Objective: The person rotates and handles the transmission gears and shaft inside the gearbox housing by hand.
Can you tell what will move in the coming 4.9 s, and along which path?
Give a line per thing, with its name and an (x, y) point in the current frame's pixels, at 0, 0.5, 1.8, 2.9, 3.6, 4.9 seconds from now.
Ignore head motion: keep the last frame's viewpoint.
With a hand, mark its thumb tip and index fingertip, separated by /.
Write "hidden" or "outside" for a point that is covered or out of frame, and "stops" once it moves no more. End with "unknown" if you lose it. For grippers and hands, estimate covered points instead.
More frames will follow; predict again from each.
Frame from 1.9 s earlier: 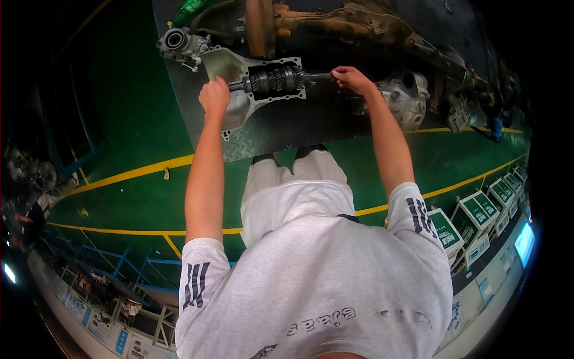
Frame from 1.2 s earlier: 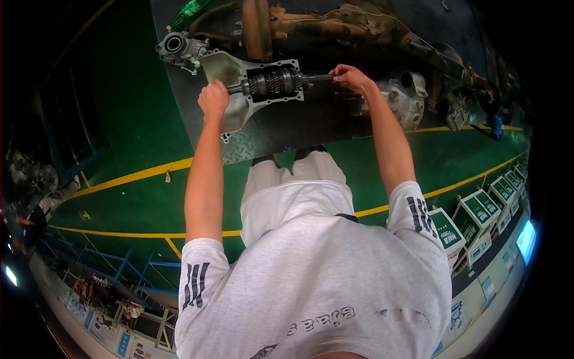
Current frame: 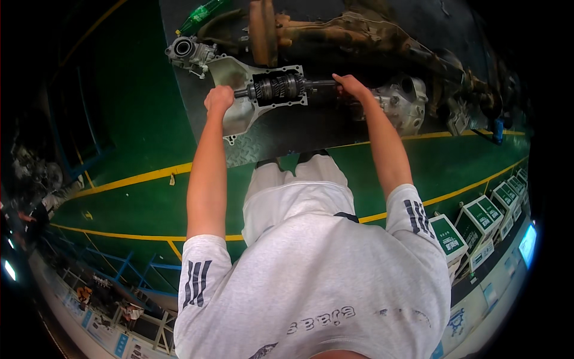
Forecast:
steel transmission gear shaft: (278, 87) (283, 87) (282, 85) (291, 68) (284, 83) (277, 85)
left hand: (227, 85)/(224, 90) (232, 86)/(229, 89) (235, 94)/(234, 94) (248, 76)/(248, 77) (235, 86)/(236, 87) (229, 94)/(228, 91)
right hand: (332, 73)/(336, 84) (339, 84)/(340, 80) (338, 78)/(337, 75) (340, 64)/(338, 64) (336, 69)/(334, 73) (334, 75)/(330, 71)

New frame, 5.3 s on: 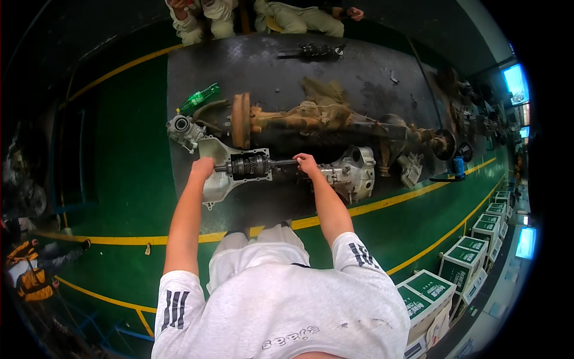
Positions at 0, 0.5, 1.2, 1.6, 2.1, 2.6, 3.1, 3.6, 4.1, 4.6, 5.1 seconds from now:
left hand: (212, 169)/(210, 165) (212, 166)/(212, 168) (226, 179)/(216, 163) stops
right hand: (296, 156)/(293, 155) (297, 152)/(299, 158) (263, 176)/(277, 158) (249, 161)/(265, 145) (253, 164)/(261, 147) (258, 168)/(265, 149) (259, 167)/(267, 149) (246, 170)/(249, 153) (243, 170)/(246, 151) unknown

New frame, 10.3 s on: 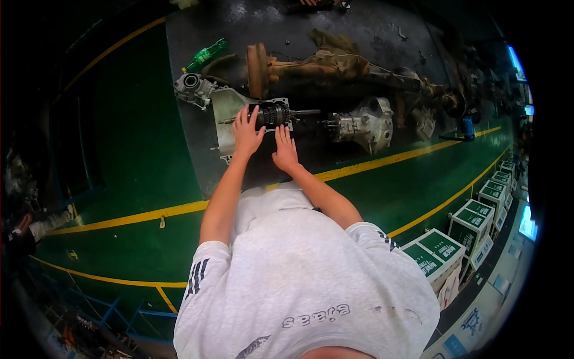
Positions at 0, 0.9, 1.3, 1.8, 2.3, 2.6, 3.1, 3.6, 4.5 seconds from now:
left hand: (260, 125)/(255, 105) (261, 124)/(259, 104) (262, 121)/(259, 104) (262, 121)/(259, 104) (262, 121)/(258, 103) (260, 123)/(258, 105) (266, 121)/(265, 106) (266, 131)/(266, 117) (252, 145)/(245, 128)
right hand: (276, 151)/(279, 125) (278, 130)/(290, 110) (276, 127)/(282, 108) (275, 129)/(280, 108) (280, 131)/(281, 107) (283, 133)/(279, 108) (290, 125)/(282, 109) (282, 122)/(276, 91) (282, 118)/(279, 94)

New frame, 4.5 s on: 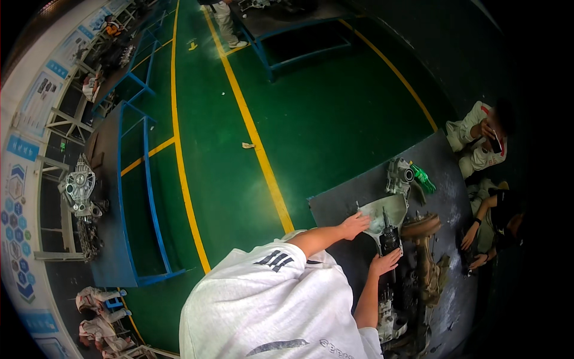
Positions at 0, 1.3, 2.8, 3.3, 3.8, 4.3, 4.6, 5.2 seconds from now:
left hand: (355, 231)/(369, 222) (356, 231)/(366, 224) (353, 229)/(362, 220) (352, 229)/(362, 222) (372, 230)/(386, 211) (369, 229)/(382, 207) stops
right hand: (380, 252)/(401, 245) (381, 253)/(403, 243) (377, 250)/(400, 242) (374, 257)/(392, 251) (361, 256)/(384, 249) (356, 260)/(378, 252) (356, 259)/(377, 252) (376, 259)/(394, 256)

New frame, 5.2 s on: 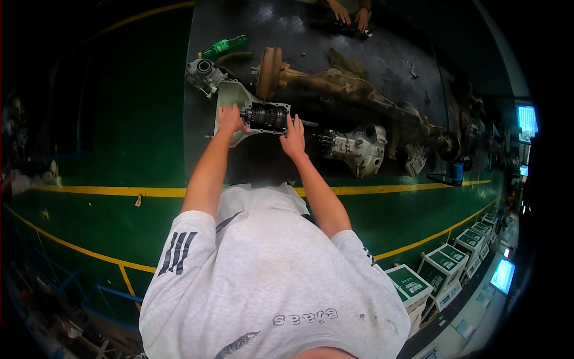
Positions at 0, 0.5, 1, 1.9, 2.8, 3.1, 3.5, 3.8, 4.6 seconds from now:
left hand: (248, 131)/(235, 107) (250, 128)/(243, 103) (261, 123)/(263, 104) (225, 112)/(224, 111) (226, 116)/(225, 115) (224, 120)/(222, 120) (224, 117)/(226, 110) (219, 119)/(217, 116) (224, 113)/(224, 118)
right hand: (284, 134)/(291, 113) (280, 138)/(284, 114) (282, 140)/(287, 114) (303, 125)/(305, 125) (306, 133)/(307, 129) (306, 124)/(305, 122) (306, 124)/(307, 120) (301, 126)/(308, 118) (310, 121)/(310, 121)

